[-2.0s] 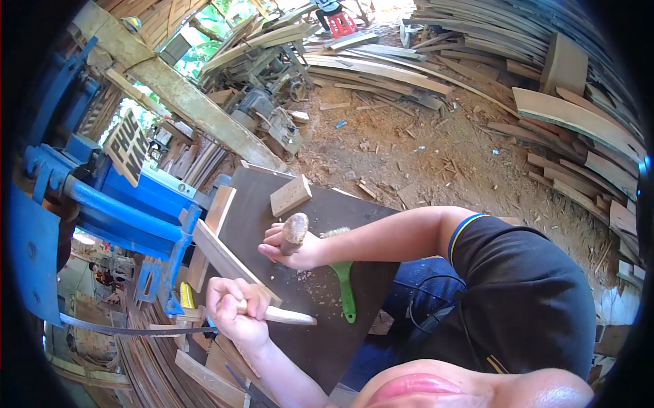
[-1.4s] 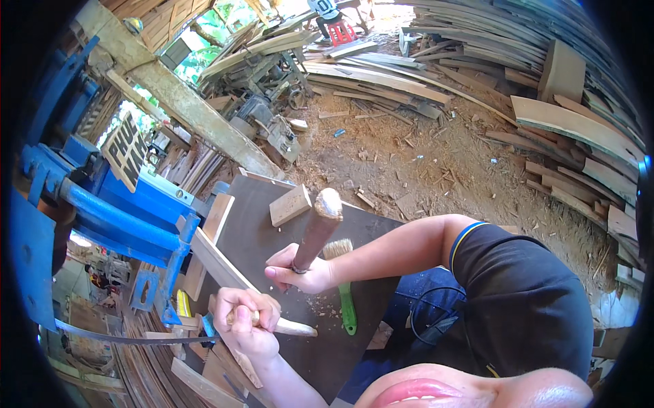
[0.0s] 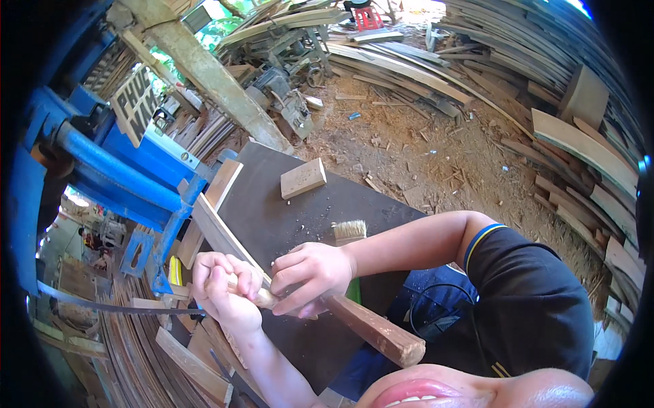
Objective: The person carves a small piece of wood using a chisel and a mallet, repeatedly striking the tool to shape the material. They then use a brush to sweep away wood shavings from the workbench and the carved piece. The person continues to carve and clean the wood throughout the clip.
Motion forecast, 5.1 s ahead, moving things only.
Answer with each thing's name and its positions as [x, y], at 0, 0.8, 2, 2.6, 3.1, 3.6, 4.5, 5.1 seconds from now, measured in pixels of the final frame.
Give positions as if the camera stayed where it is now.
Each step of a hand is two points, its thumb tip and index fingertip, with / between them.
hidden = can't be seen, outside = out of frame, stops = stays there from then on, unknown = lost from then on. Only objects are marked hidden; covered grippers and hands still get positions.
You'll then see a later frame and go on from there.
long chisel with brown wooden handle: [339, 306] [329, 298] [331, 300] [333, 299] [339, 296] [332, 290] [338, 281] [332, 278]
small tapered pale wood carving: [262, 296] [262, 295] [263, 296] [263, 293] [202, 379] [198, 388] [181, 404] [160, 353]
left hand: [211, 266]/[227, 271] [211, 258]/[224, 264] [213, 258]/[225, 266] [217, 259]/[229, 266] [171, 399]/[176, 399] outside outside [166, 375]/[152, 365]
right hand: [300, 315]/[282, 307] [299, 308]/[275, 307] [298, 307]/[275, 308] [298, 306]/[275, 307] [300, 305]/[279, 296] [298, 297]/[278, 290] [312, 272]/[299, 275] [299, 291]/[290, 284]

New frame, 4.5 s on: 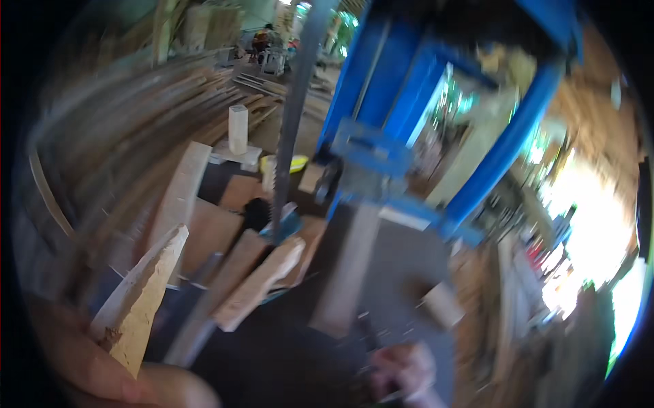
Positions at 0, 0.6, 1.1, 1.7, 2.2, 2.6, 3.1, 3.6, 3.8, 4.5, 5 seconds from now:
long chisel with brown wooden handle: [391, 396] [389, 388] [406, 349] [403, 339] [405, 342] stops
small tapered pale wood carving: [138, 301] [442, 379] [397, 357] [402, 363] [407, 362] [401, 358] [402, 360] [398, 360] [398, 358] [402, 361] [393, 358]
right hand: [379, 365]/[377, 358] [358, 364]/[364, 353] [390, 325]/[375, 347] [389, 317]/[370, 336] [389, 320]/[372, 340] [390, 318]/[377, 342] [386, 319]/[373, 337] stops

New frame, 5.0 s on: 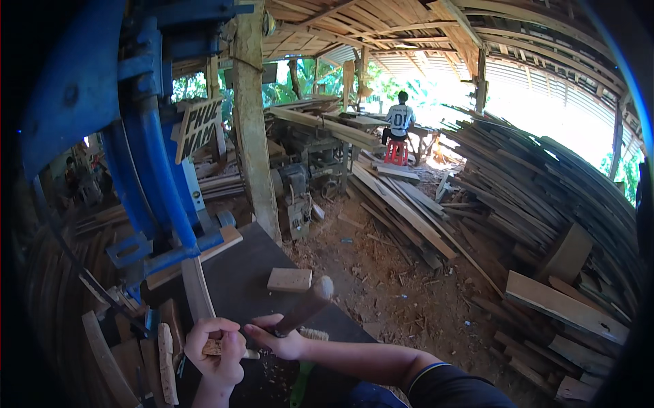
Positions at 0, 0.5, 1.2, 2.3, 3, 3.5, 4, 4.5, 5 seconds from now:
long chisel with brown wooden handle: [285, 325] [281, 326] [286, 324] [283, 318] [285, 323] [295, 315] [273, 299] [272, 286] [283, 299]
small tapered pale wood carving: [231, 351] [232, 349] [229, 348] [231, 348] [231, 347] [228, 343] [208, 332] [206, 326] [213, 321]
left hand: [231, 331]/[230, 329] [232, 330]/[231, 328] [234, 329]/[234, 327] [231, 328]/[231, 325] [225, 322]/[226, 321] [219, 314]/[221, 312] [181, 293]/[202, 300] [195, 292]/[207, 293] [217, 294]/[225, 298]
right hand: [247, 327]/[259, 341] [244, 329]/[255, 341] [248, 324]/[259, 340] [247, 319]/[256, 337] [249, 324]/[262, 341] [266, 319]/[277, 333] [286, 281]/[270, 312] [274, 274]/[263, 310] [267, 295]/[275, 320]

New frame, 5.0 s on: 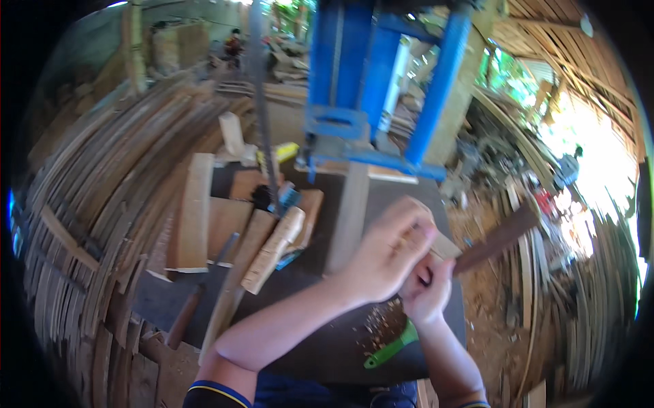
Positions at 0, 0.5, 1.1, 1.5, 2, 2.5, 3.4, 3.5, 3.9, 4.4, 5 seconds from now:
long chisel with brown wooden handle: [453, 267] [434, 285] [427, 277] [428, 275] [400, 266] [396, 268] [399, 269] [400, 270] [402, 270] stops
small tapered pale wood carving: [399, 250] [393, 264] [387, 259] [377, 262] [275, 233] [268, 226] [268, 226] [269, 228] [267, 228] [264, 232] [263, 234]
left hand: [430, 230]/[425, 236] [421, 231]/[417, 243] [398, 206]/[400, 221] [390, 203]/[396, 202] [299, 154]/[289, 133] [297, 151]/[295, 133] [298, 149]/[295, 132] [299, 148]/[296, 134] [299, 148]/[297, 139] [304, 148]/[297, 136] [307, 157]/[300, 135]
right hand: [444, 255]/[426, 279] [431, 279]/[409, 288] [411, 269]/[400, 289] [413, 267]/[401, 285] [381, 259]/[373, 276] [378, 262]/[367, 271] [382, 260]/[375, 278] [382, 260]/[375, 279] [385, 261]/[379, 281] stops

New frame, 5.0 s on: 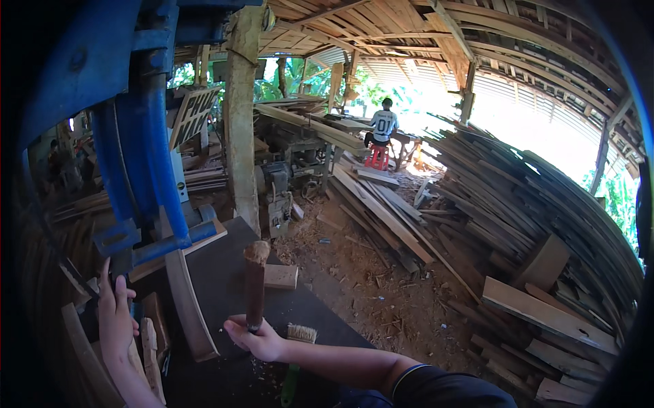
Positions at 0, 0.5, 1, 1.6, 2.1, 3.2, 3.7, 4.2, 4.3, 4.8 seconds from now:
long chisel with brown wooden handle: [253, 320] [252, 327] [251, 324] [253, 318] [275, 320] [285, 297] [267, 272] [262, 280] [260, 276] [218, 304]
small tapered pale wood carving: [133, 355] [130, 371] [157, 349] [216, 344] [198, 322] [222, 333] [219, 317] [219, 321] [213, 327] [204, 342]
left hand: [119, 276]/[109, 257] [126, 309]/[110, 278] [148, 319]/[151, 328] [191, 308]/[197, 307] [202, 298]/[214, 291] [221, 288]/[226, 286] [213, 278]/[216, 273] [217, 280]/[221, 269] [208, 285]/[215, 275] [185, 291]/[180, 282]
right hand: [227, 323]/[241, 340] [225, 333]/[239, 344] [225, 331]/[239, 343] [228, 322]/[233, 337] [255, 302]/[269, 340] [258, 291]/[271, 315] [253, 258]/[262, 294] [237, 282]/[247, 292] [227, 287]/[234, 292] [185, 307]/[176, 301]

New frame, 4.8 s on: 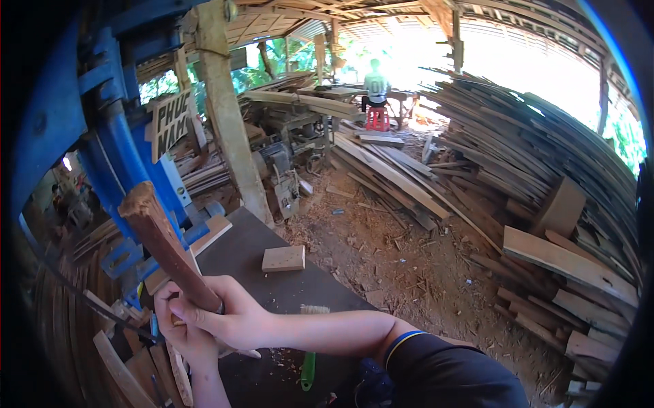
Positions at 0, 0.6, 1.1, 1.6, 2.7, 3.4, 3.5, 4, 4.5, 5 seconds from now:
long chisel with brown wooden handle: [209, 302] [202, 289] [294, 229] [296, 246] [297, 277] [299, 260] [290, 263] [283, 255] [292, 259] [234, 273]
small tapered pale wood carving: [213, 339] [215, 342] [226, 330] [223, 331] [247, 323] [227, 333] [228, 328] [219, 326] [231, 332] [220, 325]
left hand: [185, 294]/[181, 286] [170, 308]/[178, 297] [208, 311]/[223, 289] [210, 310]/[230, 283] [246, 300]/[259, 267] [230, 302]/[232, 263] [230, 300]/[232, 261] [208, 290]/[213, 256] [215, 293]/[216, 258] [197, 295]/[199, 259]
right hand: [177, 311]/[173, 306] [172, 298]/[172, 300] [264, 225]/[261, 236] [278, 237]/[271, 243] [333, 200]/[303, 250] [319, 207]/[290, 246] [293, 226]/[273, 256] [305, 200]/[278, 241] [301, 216]/[270, 248] [202, 274]/[209, 277]

